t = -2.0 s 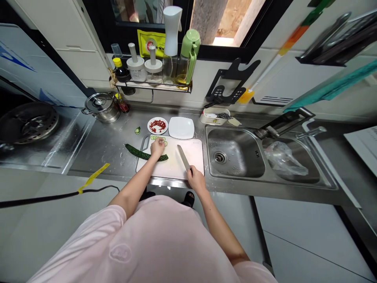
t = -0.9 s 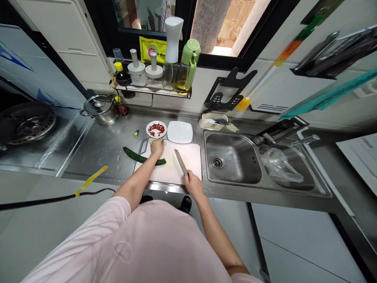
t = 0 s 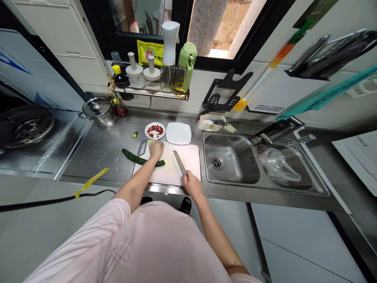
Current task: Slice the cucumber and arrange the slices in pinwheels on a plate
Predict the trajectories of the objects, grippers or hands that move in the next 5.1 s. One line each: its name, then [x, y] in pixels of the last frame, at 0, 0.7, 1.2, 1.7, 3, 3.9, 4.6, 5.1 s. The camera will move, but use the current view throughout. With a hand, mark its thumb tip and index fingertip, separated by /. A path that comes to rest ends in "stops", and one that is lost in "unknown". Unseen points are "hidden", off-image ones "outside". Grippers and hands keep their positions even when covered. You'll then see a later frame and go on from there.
kitchen knife: [180, 164] [179, 164] [179, 163] [179, 163] [180, 164] [168, 165] [171, 170] [167, 165]
left hand: [163, 145]/[163, 145] [162, 155]/[162, 153] [160, 162]/[159, 160] [159, 163]/[159, 162] [159, 163]/[159, 162] [162, 164]/[163, 163] stops
right hand: [186, 176]/[185, 175] [185, 176]/[185, 176] [184, 176]/[184, 176] [184, 176]/[184, 176] [186, 176]/[186, 175] [175, 176]/[175, 175] [178, 182]/[177, 180] [174, 175]/[174, 174]

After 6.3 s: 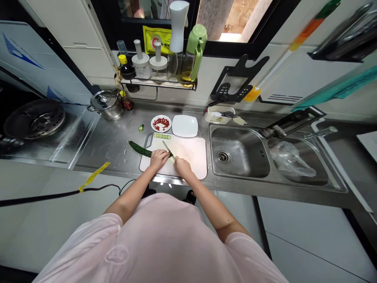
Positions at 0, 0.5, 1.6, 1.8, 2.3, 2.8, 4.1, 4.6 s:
kitchen knife: [170, 153] [172, 155] [169, 150] [170, 152] [174, 158] [170, 153] [176, 160] [172, 154]
right hand: [178, 162]/[176, 162] [179, 165]/[178, 164] [176, 160]/[175, 160] [177, 163]/[175, 162] [181, 170]/[179, 169] [178, 163]/[177, 163] [183, 170]/[182, 169] [180, 165]/[179, 164]

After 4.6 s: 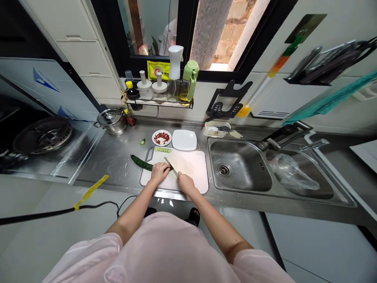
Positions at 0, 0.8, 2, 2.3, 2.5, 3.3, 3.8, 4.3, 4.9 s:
kitchen knife: [172, 167] [176, 172] [185, 171] [184, 171] [186, 172] stops
round cucumber slice: hidden hidden [178, 164] [174, 158] [170, 154] [171, 150] stops
left hand: [170, 169]/[170, 168] [167, 166]/[168, 165] [177, 165]/[178, 162] [172, 158]/[173, 157] [168, 154]/[168, 152] [168, 150]/[170, 148] [170, 150]/[170, 151] [170, 157]/[171, 155] [147, 171]/[155, 164]
right hand: [181, 178]/[179, 177] [185, 182]/[184, 181] [189, 180]/[189, 172] [191, 183]/[192, 176] [194, 184]/[194, 177] [194, 184]/[194, 180] [194, 184]/[194, 180] [193, 180]/[193, 177] [192, 180]/[192, 179]

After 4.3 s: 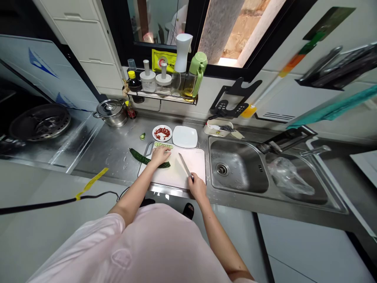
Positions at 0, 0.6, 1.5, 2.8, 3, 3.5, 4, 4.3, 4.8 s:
kitchen knife: [186, 166] [186, 166] [185, 166] [185, 166] [184, 165] [184, 166] [184, 165] [182, 167] [175, 171]
long dark green cucumber: [148, 161] [148, 162] [132, 156] [130, 159] stops
round cucumber slice: [171, 147] [171, 147] [171, 147] [171, 147] [171, 147] [171, 147] [169, 154] [167, 159] [166, 159]
left hand: [169, 153]/[170, 151] [146, 165]/[154, 159] [136, 158]/[134, 152] [152, 155]/[150, 147] [164, 153]/[164, 149] [170, 148]/[171, 146] [167, 155]/[167, 152] [164, 159]/[166, 157] [164, 157]/[164, 155]
right hand: [190, 177]/[191, 174] [190, 177]/[190, 176] [190, 178]/[189, 176] [189, 177]/[189, 175] [189, 177]/[189, 176] [189, 178]/[189, 176] [189, 177]/[189, 177] [188, 177]/[188, 178] [183, 182]/[183, 182]

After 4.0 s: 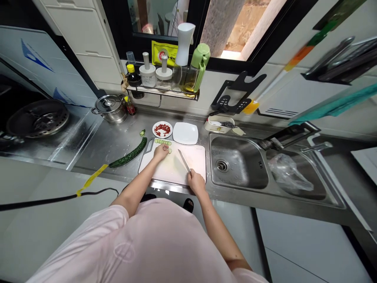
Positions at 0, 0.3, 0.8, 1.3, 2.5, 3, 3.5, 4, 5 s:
kitchen knife: [185, 162] [183, 163] [176, 167] stops
right hand: [190, 173]/[190, 173] [189, 174]/[189, 174] [183, 178]/[183, 178] [184, 178]/[183, 178] [182, 176]/[179, 175] [181, 176]/[179, 175] [182, 176]/[180, 175] [182, 176]/[180, 175] [183, 179]/[181, 178]

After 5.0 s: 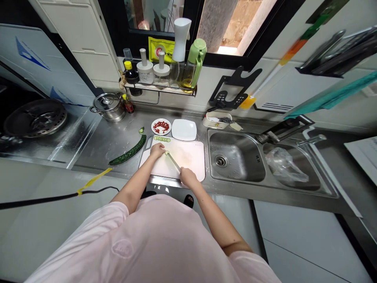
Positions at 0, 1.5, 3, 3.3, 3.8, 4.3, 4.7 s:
kitchen knife: [175, 163] [188, 163] [187, 162] [187, 163] [187, 163] [185, 163] [177, 163]
round cucumber slice: [168, 140] [168, 140] [168, 140] [169, 140] [170, 147] [169, 152] [168, 152]
round cucumber slice: [166, 153] [157, 145] hidden hidden hidden [156, 144] [156, 144]
left hand: [165, 151]/[164, 148] [155, 145]/[156, 143] [167, 141]/[168, 139] [167, 141]/[168, 138] [167, 148]/[169, 146] [166, 152]/[168, 151] [165, 151]/[166, 148]
right hand: [183, 174]/[181, 173] [193, 173]/[192, 175] [191, 173]/[191, 173] [191, 172]/[191, 173] [192, 172]/[191, 174] [191, 173]/[190, 173] [185, 173]/[185, 173]

